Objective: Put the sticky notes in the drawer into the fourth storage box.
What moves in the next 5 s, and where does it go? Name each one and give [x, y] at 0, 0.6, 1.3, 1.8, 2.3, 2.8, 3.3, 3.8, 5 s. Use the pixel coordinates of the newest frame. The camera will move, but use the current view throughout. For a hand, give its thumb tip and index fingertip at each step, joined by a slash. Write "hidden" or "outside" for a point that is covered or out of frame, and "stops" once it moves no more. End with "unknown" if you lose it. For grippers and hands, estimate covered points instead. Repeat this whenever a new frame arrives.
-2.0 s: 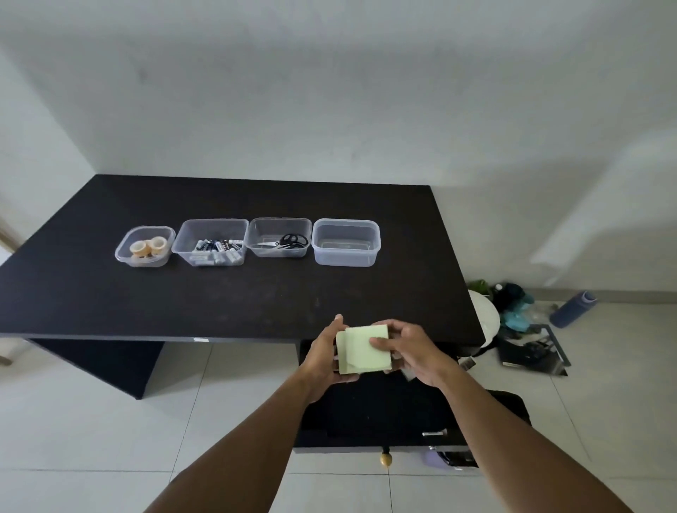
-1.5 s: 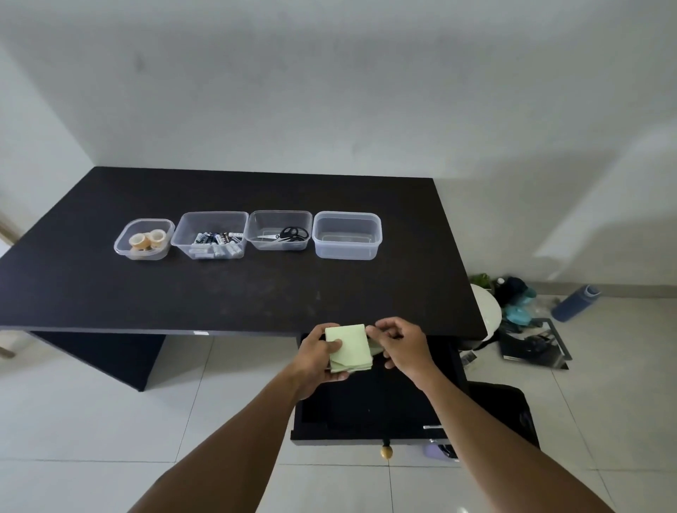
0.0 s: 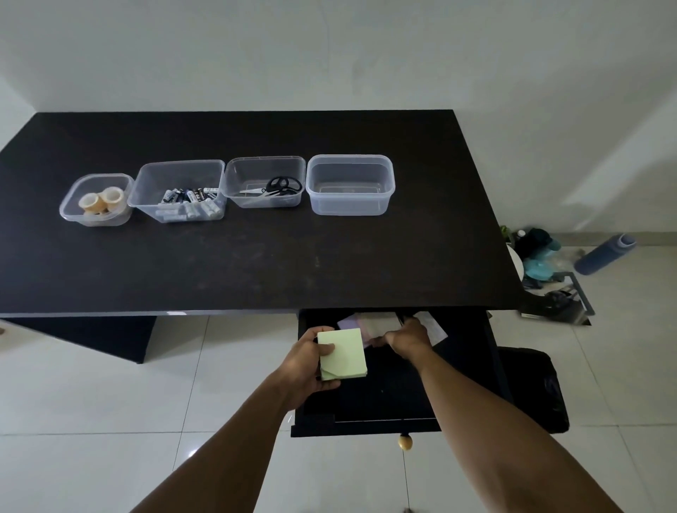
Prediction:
stack of sticky notes: [343, 354] [346, 352] [358, 345] [365, 354] [374, 362] [369, 356] [356, 366] [357, 369] [360, 372]
light green sticky note pad: [342, 352] [345, 350] [357, 343] hidden hidden hidden hidden hidden hidden
pale yellow sticky note pad: [380, 325] [378, 336] [407, 333] [365, 352] [372, 360] [367, 356] [355, 365] [356, 368] [360, 389]
pale lilac sticky note pad: [432, 328] [432, 328] [432, 328] [432, 328] [432, 328] [427, 322] [422, 326] [408, 351] [358, 364]
left hand: [328, 350]/[337, 337] [329, 346]/[339, 334] [338, 330]/[352, 325] [356, 340]/[360, 330] [360, 350]/[369, 338] [355, 347]/[365, 336] [342, 356]/[351, 346] [340, 359]/[351, 348] [346, 365]/[354, 349]
right hand: [369, 343]/[395, 326] [379, 349]/[388, 329] [421, 341]/[404, 328] [380, 366]/[386, 341] [385, 358]/[388, 338] [425, 334]/[440, 312] [414, 347]/[433, 317] [417, 352]/[406, 345] [388, 340]/[392, 343]

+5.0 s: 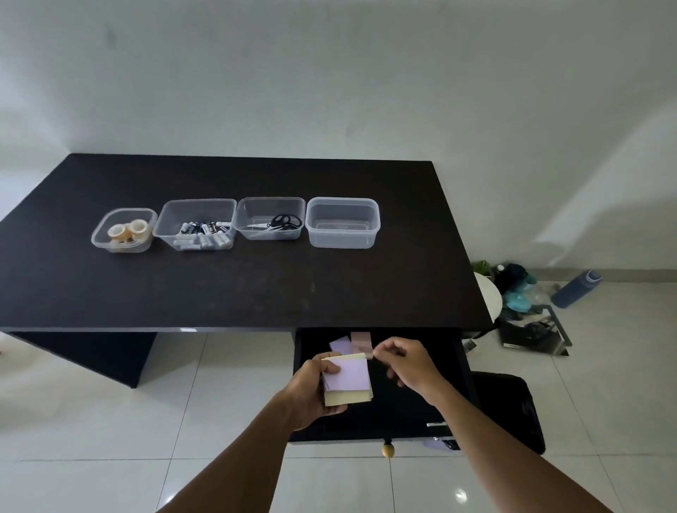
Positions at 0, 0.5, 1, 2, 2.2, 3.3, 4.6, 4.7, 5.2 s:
stack of sticky notes: [348, 382] [343, 382] [338, 384] [359, 384] [353, 385] [335, 384] [340, 356] [336, 342] [340, 218]
pink sticky note pad: [362, 342] [361, 342] [365, 349] [359, 372] [353, 376] [334, 378] hidden hidden hidden
purple sticky note pad: [342, 345] [342, 345] [342, 345] [342, 345] [342, 345] [362, 352] [339, 342] [335, 328] [339, 205]
left hand: [337, 375]/[343, 362] [333, 376]/[341, 365] [328, 376]/[336, 366] [346, 376]/[356, 365] [341, 380]/[350, 366] [319, 378]/[331, 365] [332, 344]/[344, 349] [328, 328]/[339, 332] [334, 205]/[331, 213]
right hand: [373, 354]/[377, 357] [352, 341]/[373, 348] [365, 356]/[374, 347] [373, 376]/[370, 360] [372, 357]/[372, 357] [365, 360]/[368, 348] [342, 344]/[345, 336] [339, 328]/[344, 320] [344, 202]/[354, 206]

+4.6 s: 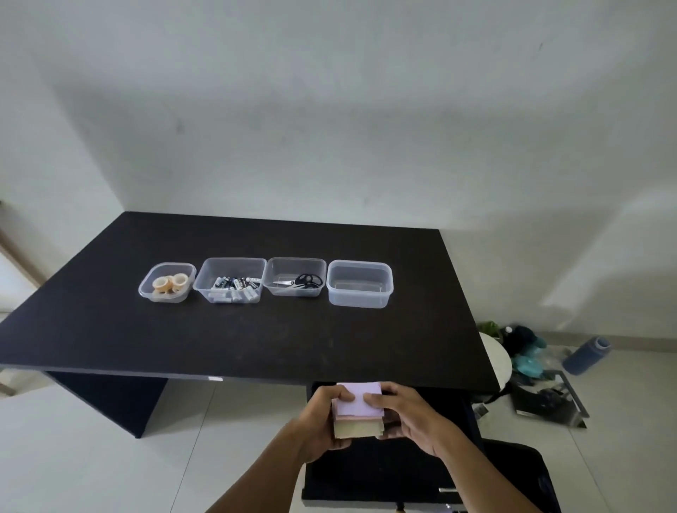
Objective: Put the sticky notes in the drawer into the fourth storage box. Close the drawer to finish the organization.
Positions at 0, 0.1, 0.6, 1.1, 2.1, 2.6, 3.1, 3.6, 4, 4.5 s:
stack of sticky notes: [359, 413] [356, 398] [361, 286] [358, 275] [356, 286] stops
purple sticky note pad: [359, 399] [356, 385] [360, 275] [360, 265] [358, 277] stops
black desk drawer: [391, 459] [391, 459] [391, 459] [391, 459] [391, 459] [391, 459] [391, 459] [392, 447] [392, 441] [392, 429]
left hand: [353, 400]/[362, 406] [350, 384]/[358, 389] [357, 275]/[353, 280] [356, 263]/[352, 269] [348, 263]/[351, 268] [315, 362]/[323, 360] [353, 471]/[356, 468] [371, 500]/[363, 479] [364, 484]/[363, 469] [360, 465]/[356, 416]
right hand: [362, 401]/[363, 394] [360, 386]/[363, 378] [365, 273]/[373, 275] [361, 263]/[366, 270] [373, 265]/[374, 263] [394, 360]/[389, 361] [402, 492]/[405, 493] [415, 507]/[420, 490] [415, 491]/[423, 482] [410, 461]/[417, 422]

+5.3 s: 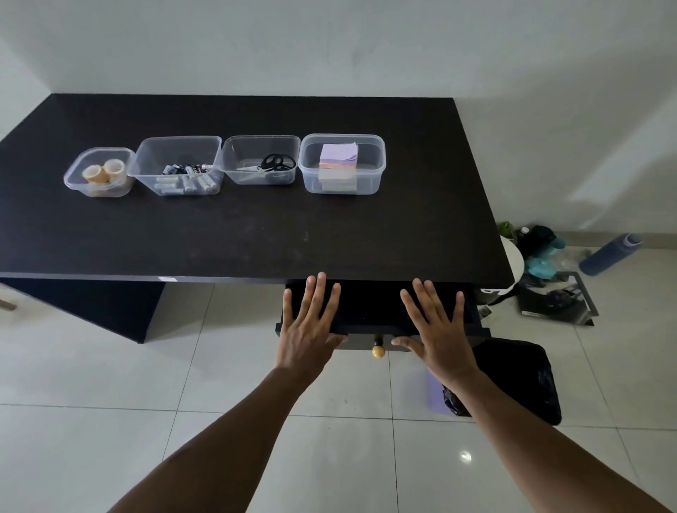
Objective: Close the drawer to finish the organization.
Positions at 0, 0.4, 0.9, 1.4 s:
left hand: [341, 336]/[331, 285] [342, 328]/[334, 278] [340, 322]/[334, 273] [343, 310]/[335, 265]
right hand: [395, 336]/[406, 290] [395, 325]/[406, 280] [394, 318]/[408, 279] [393, 308]/[406, 277]

